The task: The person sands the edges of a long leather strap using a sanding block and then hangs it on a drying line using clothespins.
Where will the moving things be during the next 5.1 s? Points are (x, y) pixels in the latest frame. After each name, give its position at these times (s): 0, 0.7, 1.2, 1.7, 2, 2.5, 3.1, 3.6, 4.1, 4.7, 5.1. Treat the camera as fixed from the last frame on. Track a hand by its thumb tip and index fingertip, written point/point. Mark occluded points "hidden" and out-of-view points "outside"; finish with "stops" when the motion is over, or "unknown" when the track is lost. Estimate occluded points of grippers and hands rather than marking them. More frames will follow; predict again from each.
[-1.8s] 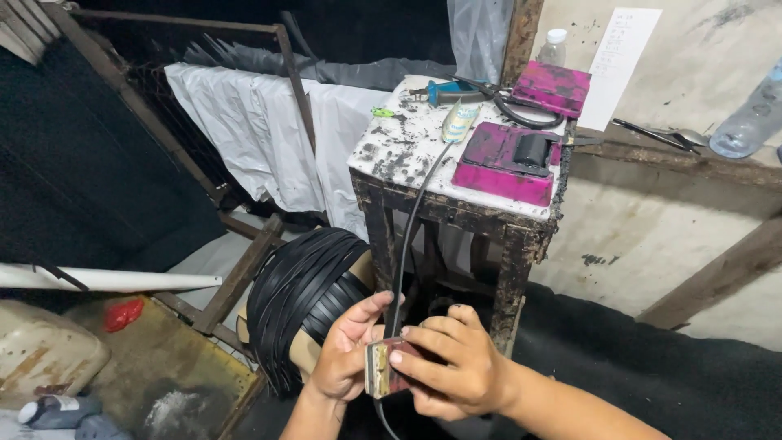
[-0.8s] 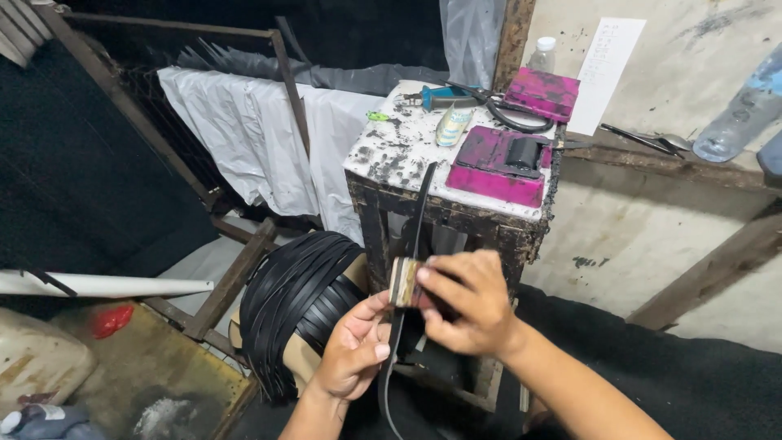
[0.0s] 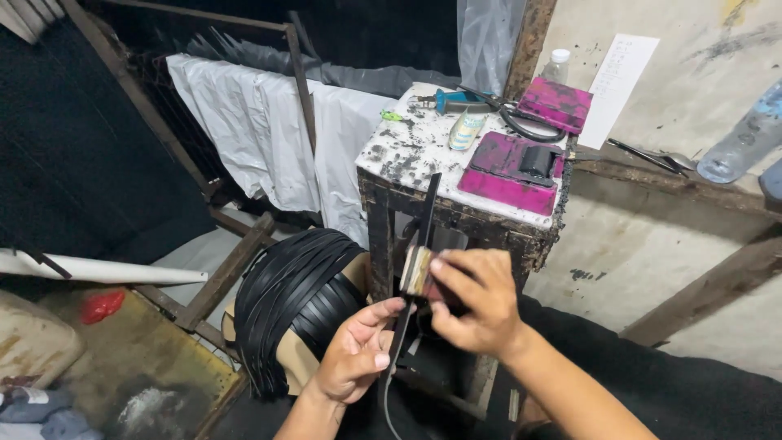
sanding block: (424, 274) (407, 334) (432, 267) (423, 287) (418, 297) (414, 315) (403, 352) (431, 294) (402, 366) (429, 308) (468, 262)
long black leather strap: (398, 332) (409, 294) (402, 334) (398, 337) (395, 343) (390, 365) (383, 385) (395, 353) (382, 404) (393, 366) (384, 347)
left hand: (386, 356)/(402, 304) (392, 339)/(402, 290) (390, 353)/(407, 304) (390, 344)/(400, 291) (387, 352)/(401, 301) (386, 348)/(402, 297) (390, 337)/(399, 306) (391, 356)/(408, 304) (385, 362)/(402, 310) (389, 369)/(409, 309) (377, 372)/(390, 322)
right hand: (431, 307)/(429, 276) (429, 343)/(422, 312) (438, 299)/(440, 270) (432, 316)/(433, 287) (433, 320)/(431, 294) (426, 345)/(426, 312) (426, 359)/(420, 328) (438, 328)/(438, 299) (428, 376)/(419, 344) (445, 323)/(446, 295) (469, 297)/(483, 250)

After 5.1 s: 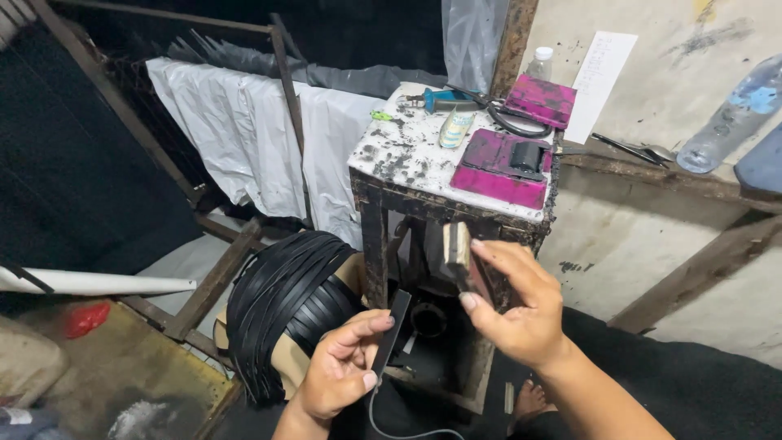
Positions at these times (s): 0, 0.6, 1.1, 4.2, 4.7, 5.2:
sanding block: (464, 260) (388, 113) (408, 134) (408, 100) (439, 117) (444, 119)
long black leather strap: (384, 348) (354, 318) (361, 305) hidden hidden hidden
left hand: (378, 374)/(389, 324) (360, 353)/(351, 300) (363, 314)/(355, 266) (397, 106)/(387, 87) (440, 151)/(426, 97) (489, 280)/(496, 260)
right hand: (466, 294)/(478, 248) (395, 143)/(392, 110) (387, 290)/(386, 268) unknown

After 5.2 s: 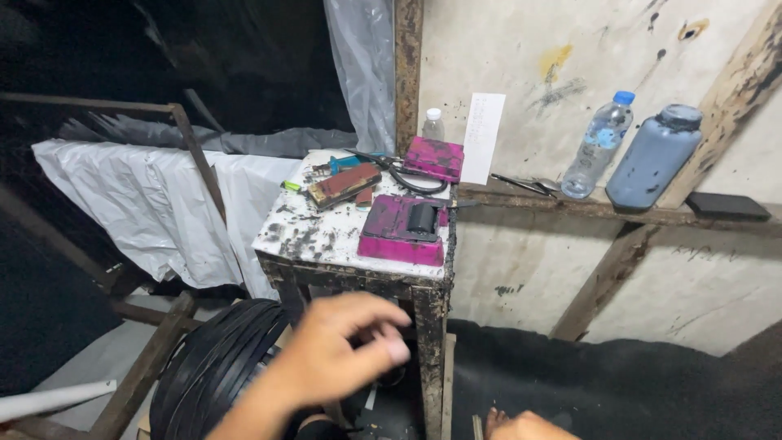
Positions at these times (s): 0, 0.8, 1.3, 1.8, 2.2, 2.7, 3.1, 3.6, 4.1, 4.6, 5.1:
long black leather strap: hidden (435, 319) (385, 300) (293, 185) (345, 156) (344, 167) (315, 165) (280, 169) (282, 203) (380, 214) (289, 218)
left hand: (403, 347)/(408, 325) (385, 342)/(395, 339) (311, 318)/(318, 308) (246, 199)/(243, 191) (296, 181)/(299, 173) (300, 182)/(303, 175) (264, 178)/(265, 171) (212, 187)/(214, 178) (212, 213)/(218, 204) (359, 214)/(366, 202) (400, 218)/(404, 213)
right hand: outside (530, 272)/(499, 287) (501, 295)/(482, 274) (475, 220)/(467, 222) (441, 200)/(437, 182) (424, 205)/(427, 194) (429, 203)/(427, 190) (420, 210)/(407, 194) (420, 213)/(405, 209) (423, 218)/(418, 217) (427, 219)/(423, 217)

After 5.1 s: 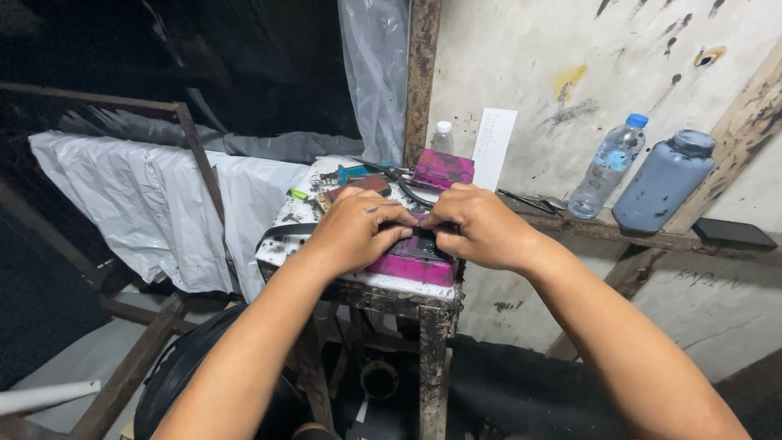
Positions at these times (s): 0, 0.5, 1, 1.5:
long black leather strap: (293, 229) (294, 228) (425, 229) (439, 231)
right hand: (436, 235)/(432, 233) (460, 235)/(455, 232) (499, 238)/(499, 236) (565, 247)/(560, 246)

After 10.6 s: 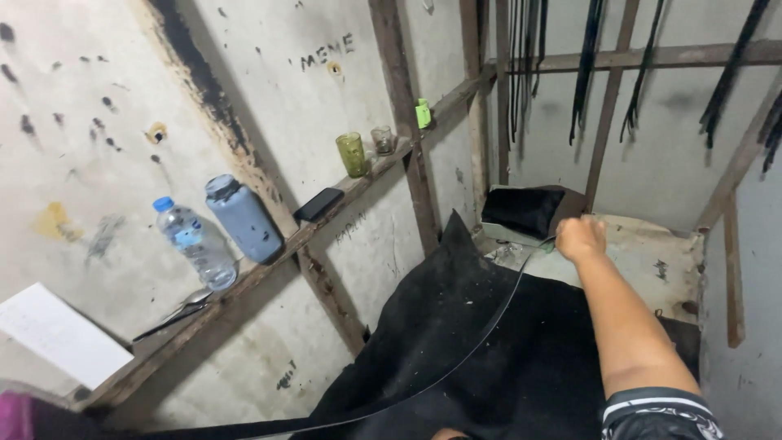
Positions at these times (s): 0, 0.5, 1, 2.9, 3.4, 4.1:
long black leather strap: (446, 373) (517, 294) (488, 129) outside outside outside
right hand: (561, 234)/(557, 234) (560, 254)/(561, 249) (558, 116)/(556, 114) outside outside outside

